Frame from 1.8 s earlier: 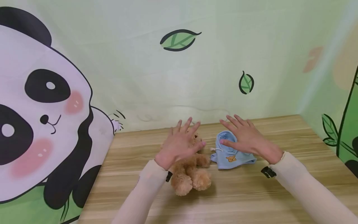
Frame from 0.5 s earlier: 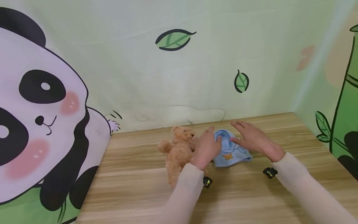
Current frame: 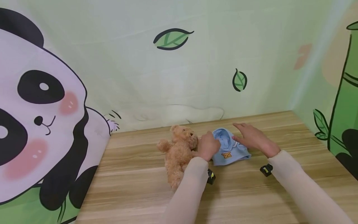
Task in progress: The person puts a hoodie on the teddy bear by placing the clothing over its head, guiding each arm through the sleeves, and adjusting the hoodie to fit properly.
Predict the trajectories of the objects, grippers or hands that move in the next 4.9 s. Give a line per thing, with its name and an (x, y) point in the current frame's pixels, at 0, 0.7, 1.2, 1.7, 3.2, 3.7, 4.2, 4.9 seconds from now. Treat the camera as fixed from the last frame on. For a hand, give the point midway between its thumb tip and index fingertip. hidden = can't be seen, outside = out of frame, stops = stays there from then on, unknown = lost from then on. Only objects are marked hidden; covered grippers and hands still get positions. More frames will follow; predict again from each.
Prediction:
small light blue hoodie: (227, 149) (227, 149) (227, 148) (227, 148) (226, 129) (218, 126) (207, 126) (188, 130)
left hand: (210, 136) (210, 145) (210, 146) (211, 145) (209, 125) (202, 122) (191, 121) (174, 124)
right hand: (227, 129) (230, 136) (229, 138) (229, 139) (232, 121) (225, 119) (215, 119) (198, 124)

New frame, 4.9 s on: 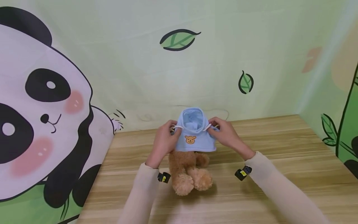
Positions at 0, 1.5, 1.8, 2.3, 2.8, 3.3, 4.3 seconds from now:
brown teddy bear: (185, 161) (185, 167) (183, 165) (182, 164) (203, 163) (208, 165) (209, 166)
small light blue hoodie: (192, 132) (187, 145) (184, 145) (183, 143) (203, 142) (207, 144) (207, 143)
left hand: (178, 125) (175, 140) (170, 140) (170, 140) (187, 141) (189, 138) (202, 151)
right hand: (203, 126) (195, 141) (193, 142) (194, 140) (211, 138) (216, 139) (212, 142)

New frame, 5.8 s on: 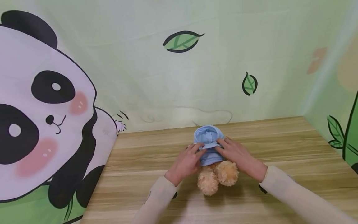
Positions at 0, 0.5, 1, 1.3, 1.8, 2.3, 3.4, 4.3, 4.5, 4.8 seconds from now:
brown teddy bear: (213, 169) (212, 166) (214, 162) (221, 164) stops
small light blue hoodie: (209, 146) (210, 143) (211, 138) (212, 135) (212, 123) (212, 117) (215, 115) (217, 122) (217, 124) (219, 125)
left hand: (199, 151) (199, 149) (197, 139) (197, 133) (198, 123) (198, 117) (202, 119) (203, 126) (205, 126) (208, 128)
right hand: (216, 147) (216, 144) (215, 137) (215, 131) (215, 120) (215, 115) (216, 116) (220, 125) stops

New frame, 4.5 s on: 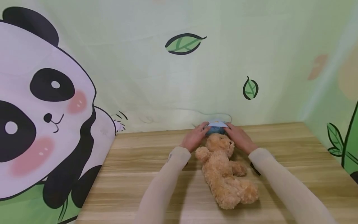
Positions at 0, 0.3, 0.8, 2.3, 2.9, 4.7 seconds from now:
brown teddy bear: (219, 168) (219, 168) (218, 166) (209, 161) (210, 160) (208, 157)
small light blue hoodie: (216, 128) (219, 128) (218, 130) (211, 130) (210, 133) (208, 133)
left hand: (205, 129) (208, 131) (207, 138) (202, 140) (202, 144) (196, 142)
right hand: (219, 129) (219, 131) (221, 138) (213, 139) (215, 142) (215, 140)

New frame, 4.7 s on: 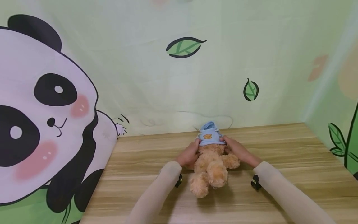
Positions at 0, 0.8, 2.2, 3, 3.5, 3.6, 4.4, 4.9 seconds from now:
small light blue hoodie: (210, 135) (211, 136) (211, 138) (211, 140) (210, 143) (209, 143) (209, 143) (208, 146)
left hand: (198, 144) (199, 142) (197, 144) (202, 148) (200, 153) (200, 152) (201, 158) (198, 160)
right hand: (217, 142) (216, 141) (216, 144) (214, 148) (215, 153) (214, 152) (211, 155) (214, 157)

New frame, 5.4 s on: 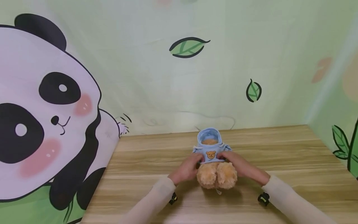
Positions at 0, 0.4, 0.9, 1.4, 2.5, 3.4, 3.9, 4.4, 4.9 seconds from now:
brown teddy bear: (213, 167) (213, 167) (213, 167) (213, 166) (212, 166) (212, 166) (211, 167) (208, 168) (206, 168)
left hand: (199, 161) (201, 159) (199, 161) (201, 159) (200, 162) (202, 158) (195, 160) (196, 156) (193, 151)
right hand: (213, 158) (213, 157) (213, 159) (213, 160) (213, 160) (214, 156) (211, 157) (208, 157) (206, 156)

